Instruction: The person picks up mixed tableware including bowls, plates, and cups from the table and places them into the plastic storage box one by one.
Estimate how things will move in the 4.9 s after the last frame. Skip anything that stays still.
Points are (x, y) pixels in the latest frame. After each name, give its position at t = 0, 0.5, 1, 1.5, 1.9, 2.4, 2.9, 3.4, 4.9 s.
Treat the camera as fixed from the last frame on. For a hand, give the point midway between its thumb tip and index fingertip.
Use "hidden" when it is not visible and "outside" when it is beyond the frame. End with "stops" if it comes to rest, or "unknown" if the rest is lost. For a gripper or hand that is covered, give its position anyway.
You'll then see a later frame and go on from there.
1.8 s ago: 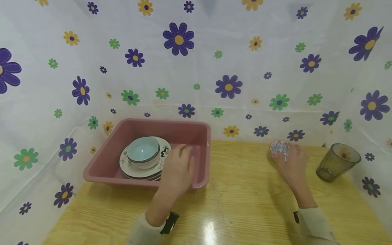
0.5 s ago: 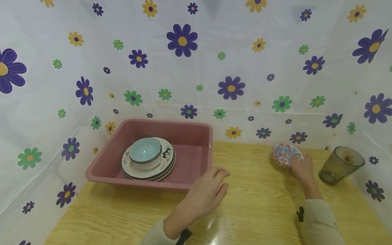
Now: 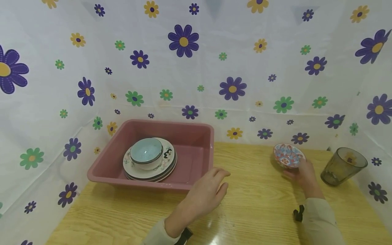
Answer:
small red and blue patterned bowl: (289, 155) (289, 155) (290, 154) (289, 152) (284, 150) (277, 144) (272, 144) (269, 146) (246, 163)
left hand: (221, 175) (220, 175) (220, 174) (217, 168) (216, 167) (215, 166) (213, 165) (212, 164) (209, 157)
right hand: (284, 155) (287, 156) (286, 156) (284, 154) (281, 152) (276, 144) (275, 142) (273, 144) (251, 152)

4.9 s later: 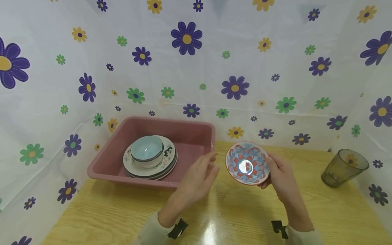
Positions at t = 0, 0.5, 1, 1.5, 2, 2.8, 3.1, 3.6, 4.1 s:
small red and blue patterned bowl: (247, 163) (240, 171) (239, 173) (237, 173) (235, 171) (228, 167) (224, 163) (214, 155) (203, 148)
left hand: (211, 156) (214, 158) (214, 158) (213, 157) (211, 156) (204, 153) (199, 150) (188, 144) (180, 140)
right hand: (252, 152) (244, 156) (243, 156) (241, 156) (240, 155) (239, 156) (236, 159) (224, 166) (213, 173)

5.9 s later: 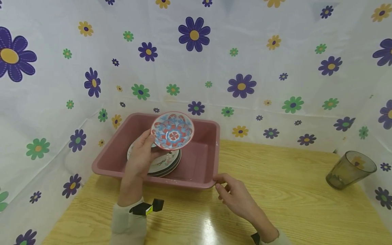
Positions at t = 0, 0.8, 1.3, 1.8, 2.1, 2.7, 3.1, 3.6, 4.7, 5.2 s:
small red and blue patterned bowl: (173, 131) (158, 129) (153, 132) (152, 136) (152, 137) (152, 139) (152, 139) (152, 140) stops
left hand: (154, 130) (141, 131) (136, 132) (136, 134) (136, 135) (136, 136) (136, 137) (136, 140) (132, 147) (132, 146)

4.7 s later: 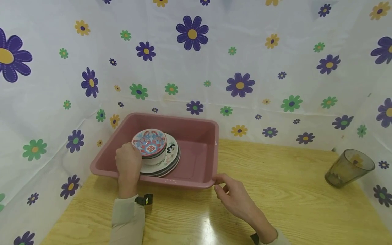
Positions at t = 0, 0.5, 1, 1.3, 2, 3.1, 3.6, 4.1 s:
left hand: (130, 147) (131, 146) (131, 144) (133, 139) (162, 135) (197, 149) (201, 152) (205, 154)
right hand: (206, 179) (206, 179) (205, 179) (206, 179) (214, 173) (261, 155) (296, 151) (332, 155)

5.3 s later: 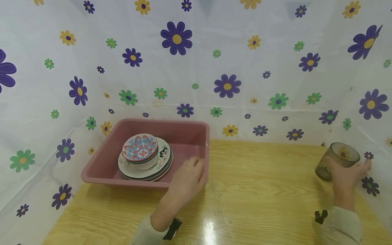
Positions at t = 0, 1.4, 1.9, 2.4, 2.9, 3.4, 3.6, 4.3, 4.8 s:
smoky translucent cup: (337, 160) (337, 160) (338, 160) (335, 155) (331, 147) (327, 142) (322, 142) (300, 144) (277, 147)
left hand: (199, 165) (204, 173) (204, 171) (204, 170) (203, 170) (203, 168) (203, 166) (204, 157) (209, 159)
right hand: (332, 155) (329, 154) (330, 154) (327, 148) (323, 141) (320, 137) (315, 138) (291, 141) (270, 145)

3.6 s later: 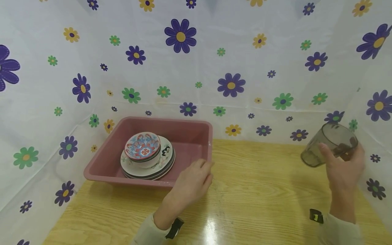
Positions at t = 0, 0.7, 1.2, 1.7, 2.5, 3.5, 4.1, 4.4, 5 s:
smoky translucent cup: (329, 144) (306, 145) (282, 149) (269, 155) (252, 170) (240, 171) (236, 173) (233, 171) (210, 152)
left hand: (205, 165) (207, 157) (212, 159) (215, 161) (227, 172) (223, 171) (221, 170) (218, 169) (200, 153)
right hand: (320, 139) (296, 142) (274, 145) (264, 151) (245, 165) (233, 169) (232, 169) (230, 169) (225, 173)

